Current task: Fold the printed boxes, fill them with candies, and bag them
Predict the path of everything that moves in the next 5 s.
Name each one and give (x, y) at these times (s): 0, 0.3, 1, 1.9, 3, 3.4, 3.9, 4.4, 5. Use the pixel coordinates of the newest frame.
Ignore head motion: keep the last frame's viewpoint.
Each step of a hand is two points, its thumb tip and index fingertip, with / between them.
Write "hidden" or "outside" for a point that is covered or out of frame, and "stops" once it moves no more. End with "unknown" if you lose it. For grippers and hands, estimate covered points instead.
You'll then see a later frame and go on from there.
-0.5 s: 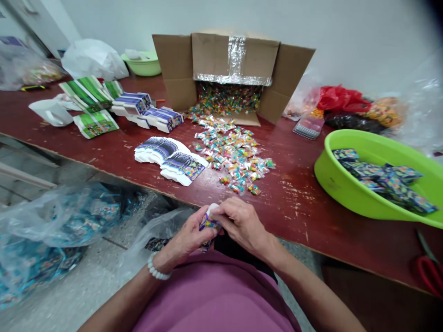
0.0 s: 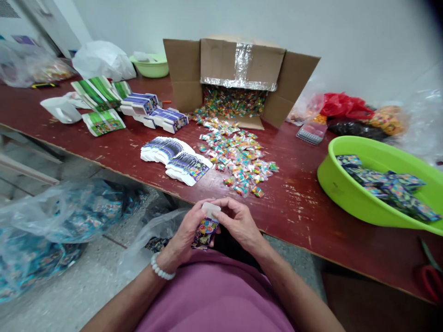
purple printed candy box: (206, 231) (200, 232) (185, 224) hidden hidden hidden hidden hidden hidden
purple printed candy box: (198, 170) (198, 170) (198, 170) (198, 170) (196, 177) (193, 202) (197, 211) (196, 207) (203, 209)
left hand: (209, 207)/(216, 203) (202, 201)/(217, 203) (186, 205)/(196, 194) (189, 177)/(183, 167) (197, 181)/(192, 175) (201, 212)/(206, 211) (205, 223)/(201, 225) (209, 206)/(207, 208) (206, 206)/(201, 192)
right hand: (213, 213)/(209, 207) (208, 214)/(206, 217) (189, 230)/(189, 212) (202, 218)/(201, 214) (203, 173)/(205, 173) (200, 190)/(201, 194) (208, 214)/(201, 203) unknown

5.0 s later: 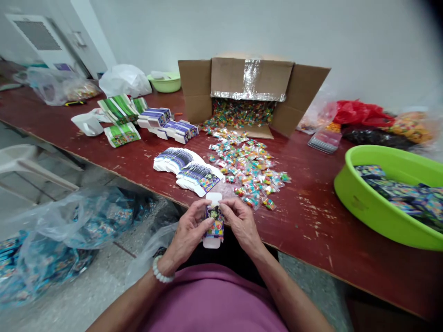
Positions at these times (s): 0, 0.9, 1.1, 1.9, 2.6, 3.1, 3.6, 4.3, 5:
purple printed candy box: (214, 221) (211, 231) (211, 231) (207, 233) (203, 253) (209, 236) (209, 231) (208, 245) (206, 243)
small clear candy packet: (269, 204) (269, 204) (269, 204) (269, 204) (270, 204) (227, 220) (218, 228) hidden hidden
left hand: (217, 219)/(212, 203) (211, 207)/(222, 223) (212, 207)/(221, 231) (209, 208)/(221, 208) (205, 251)/(207, 238) (214, 243)/(219, 233) (212, 241)/(216, 236) (212, 220)/(222, 234) (208, 212)/(225, 222)
right hand: (220, 206)/(219, 206) (214, 214)/(215, 214) (217, 212)/(217, 213) (215, 221)/(209, 218) (270, 205)/(273, 205) (232, 222)/(227, 218) (225, 231)/(221, 233) (216, 232)/(214, 229) (213, 229)/(207, 233)

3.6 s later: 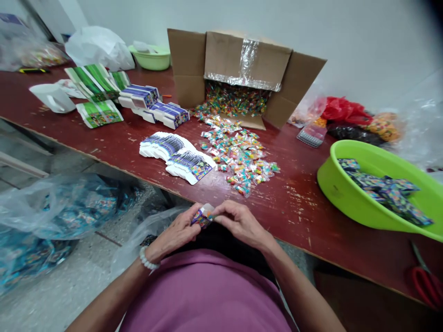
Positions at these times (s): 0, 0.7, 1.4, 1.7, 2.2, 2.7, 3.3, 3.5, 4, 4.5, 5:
purple printed candy box: (201, 218) (199, 231) (198, 230) (201, 230) (196, 227) (175, 226) hidden hidden hidden hidden hidden
purple printed candy box: (200, 169) (200, 169) (200, 169) (200, 169) (200, 169) (200, 169) (201, 169) (202, 169) (191, 198) (190, 222) (204, 213)
left hand: (203, 228)/(208, 222) (204, 207)/(214, 221) (200, 199)/(217, 209) (199, 200)/(216, 212) (204, 203)/(214, 199) (176, 205)/(183, 207) unknown
right hand: (217, 218)/(213, 220) (208, 218)/(206, 216) (206, 216)/(200, 220) (202, 211)/(203, 212) (202, 214)/(202, 213) (187, 203)/(190, 187) (198, 173)/(212, 159) (203, 170)/(213, 158) (206, 181)/(207, 184) (205, 208)/(202, 192) (211, 199)/(212, 193)

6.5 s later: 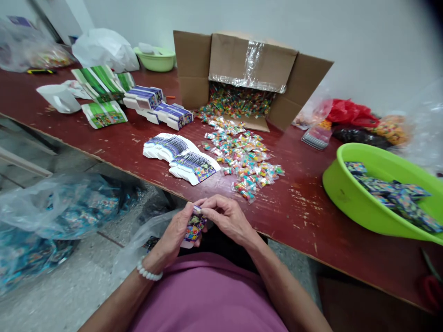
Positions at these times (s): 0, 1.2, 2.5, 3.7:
purple printed candy box: (194, 227) (196, 223) (209, 229) (200, 231)
small clear candy packet: (239, 185) (230, 188) (218, 218) hidden
left hand: (194, 202)/(208, 207) (199, 225)/(201, 217) (214, 238)/(224, 219) (204, 207)/(210, 205)
right hand: (201, 212)/(199, 215) (235, 182)/(235, 187) (220, 214)/(218, 220) (208, 214)/(210, 211)

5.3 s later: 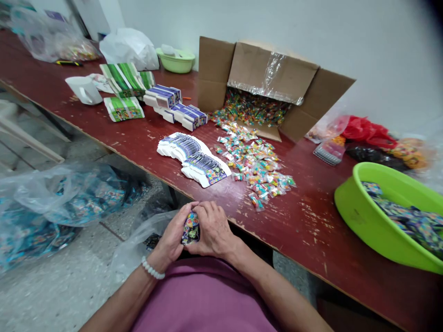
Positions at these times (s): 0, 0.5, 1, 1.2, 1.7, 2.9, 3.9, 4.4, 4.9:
purple printed candy box: (215, 173) (215, 173) (210, 191) (207, 203) (208, 228) (214, 230) (208, 230) (198, 239) (185, 231)
left hand: (195, 207)/(200, 204) (167, 219)/(165, 214) (172, 202)/(170, 194) (185, 199)/(192, 192) (224, 235)/(224, 233) (215, 211)/(207, 198) (211, 205)/(219, 206) (211, 234)/(208, 230) (192, 229)/(188, 210)
right hand: (186, 247)/(190, 212) (214, 178)/(226, 167) unknown

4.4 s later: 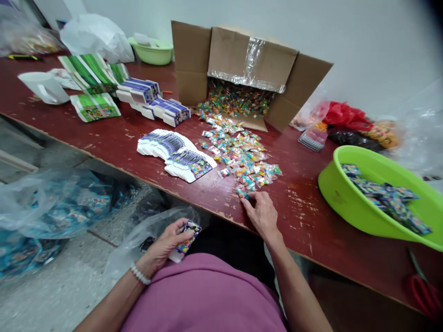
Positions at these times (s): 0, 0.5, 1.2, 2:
purple printed candy box: (186, 239) (172, 232) (172, 237) (199, 235)
small clear candy packet: (243, 194) (240, 197) (228, 203) (211, 224)
left hand: (198, 232)/(196, 228) (178, 229)/(174, 210) (181, 244)/(184, 233) (203, 211)/(215, 221)
right hand: (244, 198)/(248, 196) (242, 198)/(245, 194) (238, 200)/(242, 189) (222, 208)/(222, 195)

